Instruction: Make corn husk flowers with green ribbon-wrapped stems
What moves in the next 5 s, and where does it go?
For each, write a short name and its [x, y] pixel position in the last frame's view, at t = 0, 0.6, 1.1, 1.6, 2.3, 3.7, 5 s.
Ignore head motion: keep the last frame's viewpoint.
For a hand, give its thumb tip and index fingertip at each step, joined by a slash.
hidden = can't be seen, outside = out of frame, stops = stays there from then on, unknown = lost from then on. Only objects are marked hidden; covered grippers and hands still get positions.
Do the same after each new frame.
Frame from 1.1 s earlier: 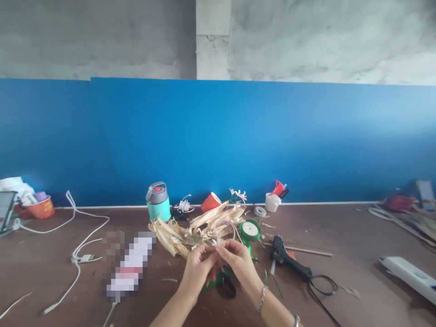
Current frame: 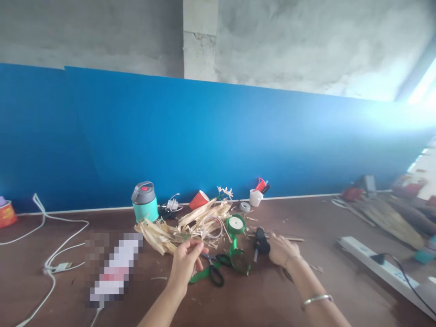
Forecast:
small corn husk flower on a thin stem: [206, 243] [201, 244] [199, 242] [202, 240] [217, 237] [216, 237] [204, 241]
black hot glue gun: [263, 243] [223, 247] [217, 251] [223, 249] [263, 220] [268, 219] [222, 251]
left hand: [203, 242]/[202, 246] [200, 243]/[199, 249] [200, 241]/[198, 246] [206, 245]/[202, 254] [217, 245]/[212, 248] [214, 243]/[212, 247] [206, 241]/[203, 245]
right hand: [273, 252]/[266, 241] [220, 253]/[223, 253] [216, 258]/[216, 260] [221, 253]/[219, 254] [252, 221]/[251, 224] [263, 228]/[260, 224] [226, 258]/[222, 256]

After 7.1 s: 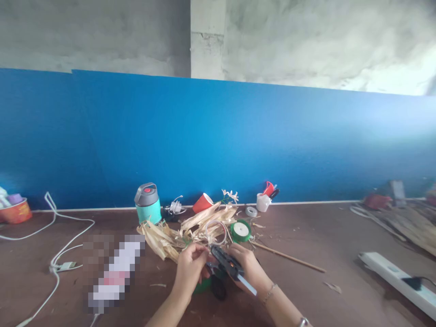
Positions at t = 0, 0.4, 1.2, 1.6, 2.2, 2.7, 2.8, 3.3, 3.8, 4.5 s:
black hot glue gun: [226, 262] [226, 262] [226, 262] [227, 262] [227, 261] [227, 261] [227, 261] [226, 262] [228, 261] [247, 243]
right hand: [231, 270]/[230, 269] [231, 270]/[232, 269] [232, 271]/[231, 268] [232, 269]/[230, 268] [231, 268]/[230, 268] [231, 269]/[230, 269] [231, 269]/[231, 270] [231, 271]/[228, 269] [234, 270]/[230, 269] [247, 250]/[245, 244]

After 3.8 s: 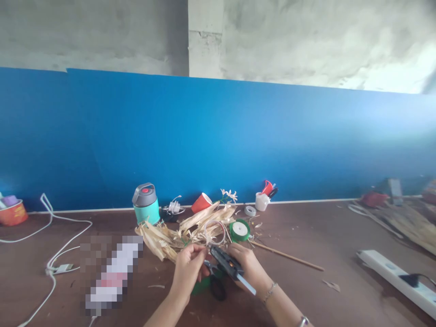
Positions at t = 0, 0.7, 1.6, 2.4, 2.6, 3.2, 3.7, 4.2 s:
small corn husk flower on a thin stem: [207, 247] [210, 248] [191, 236] [186, 207] [194, 203] [180, 203] [217, 227] [194, 208]
black hot glue gun: [225, 262] [245, 243] [284, 257] stops
green satin ribbon: [201, 285] [201, 285] [223, 270] [217, 211] [212, 210] [207, 225] [201, 232] [241, 202]
left hand: [208, 247]/[207, 254] [208, 246]/[205, 250] [198, 240]/[196, 243] [192, 216]/[191, 220] [198, 214]/[199, 217] [183, 210]/[182, 211] [214, 236]/[211, 238] [198, 222]/[195, 228]
right hand: [233, 270]/[229, 268] [246, 249]/[244, 243] [235, 270]/[225, 260] [227, 216]/[225, 219] [221, 217]/[223, 220] [228, 208]/[225, 213] [220, 211]/[219, 211] unknown

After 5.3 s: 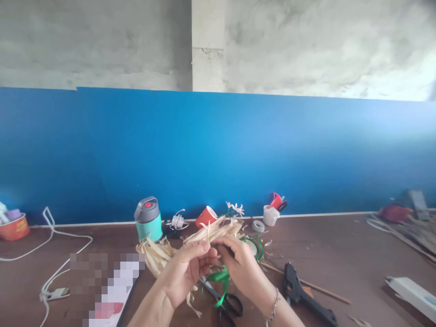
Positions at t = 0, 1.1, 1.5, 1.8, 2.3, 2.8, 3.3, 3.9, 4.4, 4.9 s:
small corn husk flower on a thin stem: [208, 232] [206, 239] [201, 239] [198, 240] [193, 242] [201, 240] [209, 244] [212, 246] [215, 245] [215, 240]
green satin ribbon: [221, 276] [233, 279] [234, 282] [235, 283] [232, 282] [242, 290] [244, 301] [239, 291] [229, 262] [235, 271]
left hand: [210, 245]/[210, 248] [216, 247]/[214, 244] [217, 247]/[213, 247] [217, 246]/[214, 251] [211, 247]/[211, 249] [222, 254]/[216, 254] [222, 255]/[225, 257] [222, 259]/[218, 246] [216, 242]/[213, 247] [219, 246]/[214, 255]
right hand: [218, 247]/[205, 247] [220, 251]/[219, 249] [219, 250]/[220, 250] [215, 246]/[218, 253] [227, 236]/[230, 245] [217, 250]/[219, 263] [215, 252]/[213, 256] [215, 250]/[215, 258] [232, 243]/[229, 257] [223, 239]/[225, 248]

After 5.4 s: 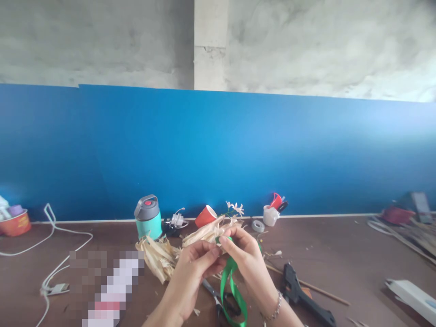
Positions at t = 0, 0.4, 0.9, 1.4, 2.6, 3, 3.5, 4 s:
small corn husk flower on a thin stem: [221, 236] [221, 235] [219, 235] [218, 234] [219, 236] [219, 235] [218, 240] [217, 245]
green satin ribbon: [228, 271] [226, 273] [235, 286] [221, 286] [227, 317] [229, 318] [204, 303] [209, 294]
left hand: [221, 247]/[220, 254] [225, 249]/[221, 255] [225, 248]/[221, 255] [223, 248]/[219, 254] [218, 252]/[223, 259] [222, 254]/[227, 256] [214, 243]/[216, 242] [219, 248]/[222, 254]
right hand: [221, 236]/[225, 242] [221, 235]/[225, 242] [221, 236]/[227, 242] [223, 241]/[223, 247] [222, 243]/[222, 253] [225, 243]/[224, 252] [225, 245]/[224, 256] [225, 251]/[225, 260]

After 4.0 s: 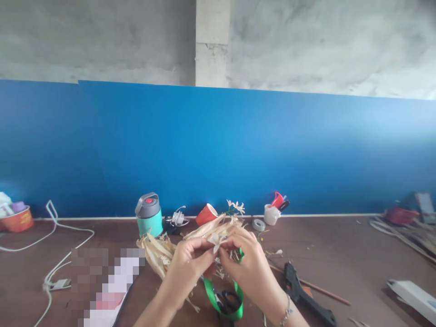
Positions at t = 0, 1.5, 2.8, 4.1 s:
small corn husk flower on a thin stem: [217, 243] [218, 240] [221, 236] [226, 232]
left hand: [220, 246]/[222, 252] [218, 248]/[218, 253] [209, 241]/[213, 245] [215, 238]/[218, 244]
right hand: [226, 249]/[225, 259] [226, 247]/[223, 253] [230, 243]/[229, 255] [233, 238]/[235, 251]

